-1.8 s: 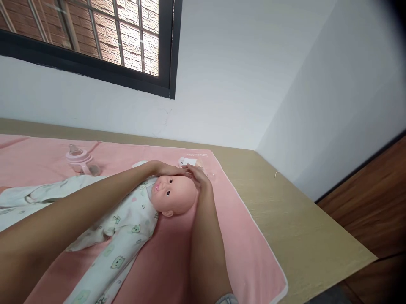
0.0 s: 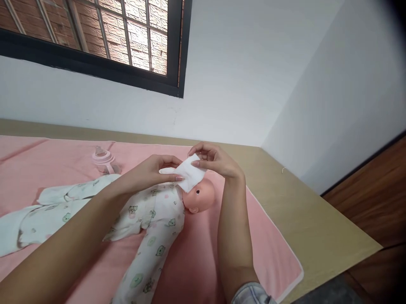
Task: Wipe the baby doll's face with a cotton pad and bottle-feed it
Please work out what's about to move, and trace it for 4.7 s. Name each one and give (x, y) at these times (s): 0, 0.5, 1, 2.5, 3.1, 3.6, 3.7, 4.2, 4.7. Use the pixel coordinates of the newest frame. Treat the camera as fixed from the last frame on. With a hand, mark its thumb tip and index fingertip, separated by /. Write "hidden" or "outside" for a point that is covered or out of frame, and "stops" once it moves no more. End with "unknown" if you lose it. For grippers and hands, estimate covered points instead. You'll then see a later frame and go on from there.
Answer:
white cotton pad: (189, 172) (177, 165) (172, 164) (182, 186) (183, 182) (185, 180) (185, 180) (189, 180) (189, 179)
left hand: (185, 179)/(189, 168) (176, 173)/(178, 168) (174, 164)/(178, 160) (179, 186)/(172, 188) (183, 181)/(183, 184) (180, 179)/(186, 181) (180, 179)/(187, 181) (180, 182)/(190, 186) (178, 182)/(191, 184)
right hand: (194, 164)/(190, 157) (177, 157)/(176, 142) (168, 160)/(169, 136) (199, 168)/(200, 165) stops

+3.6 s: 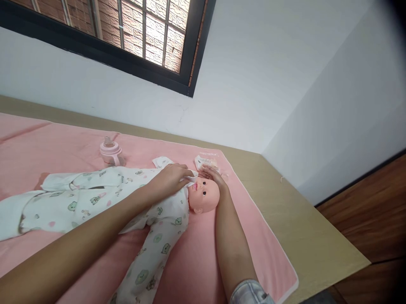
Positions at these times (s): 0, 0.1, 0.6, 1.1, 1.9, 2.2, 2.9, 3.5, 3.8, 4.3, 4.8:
white cotton pad: (192, 179) (192, 179) (195, 180) (195, 178) (191, 184) (189, 184) (189, 178) (194, 178) (196, 181) (194, 177) (181, 158)
left hand: (188, 178)/(193, 181) (188, 178)/(194, 181) (189, 181)/(198, 186) (187, 181)/(197, 184) (184, 185)/(192, 188) (183, 183)/(192, 186) (185, 179)/(191, 181) (187, 180)/(195, 181) (189, 182)/(197, 183) (190, 180)/(196, 181) (180, 167)/(182, 160)
right hand: (205, 169)/(205, 167) (205, 169)/(205, 166) (205, 168)/(205, 166) (206, 169)/(204, 166) (205, 169)/(204, 166) (205, 169)/(204, 166) (206, 169)/(205, 166) (206, 169)/(205, 167) (206, 169)/(205, 166) (206, 169)/(205, 167) (203, 156)/(196, 153)

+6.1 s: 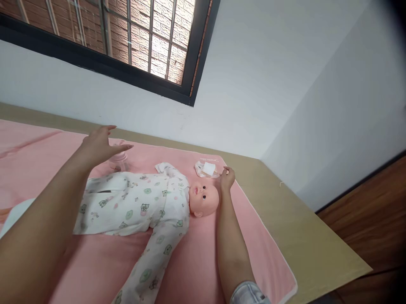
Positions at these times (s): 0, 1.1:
left hand: (132, 146)/(114, 127) (131, 165)/(124, 159)
right hand: (226, 170)/(224, 167) (227, 172)/(235, 166)

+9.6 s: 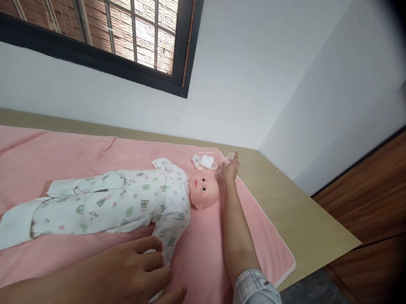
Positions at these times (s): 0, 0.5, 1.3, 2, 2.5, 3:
pink baby bottle: (226, 165) (224, 156) (169, 151) (143, 147) (125, 155) (122, 158)
clear bottle cap: (231, 157) (233, 149) (185, 141) (215, 140) (222, 171) (222, 171)
right hand: (225, 164)/(237, 152) (224, 152)/(240, 141) (168, 153)/(193, 127) (209, 144)/(218, 132) (220, 173)/(226, 166) (220, 168)/(227, 165)

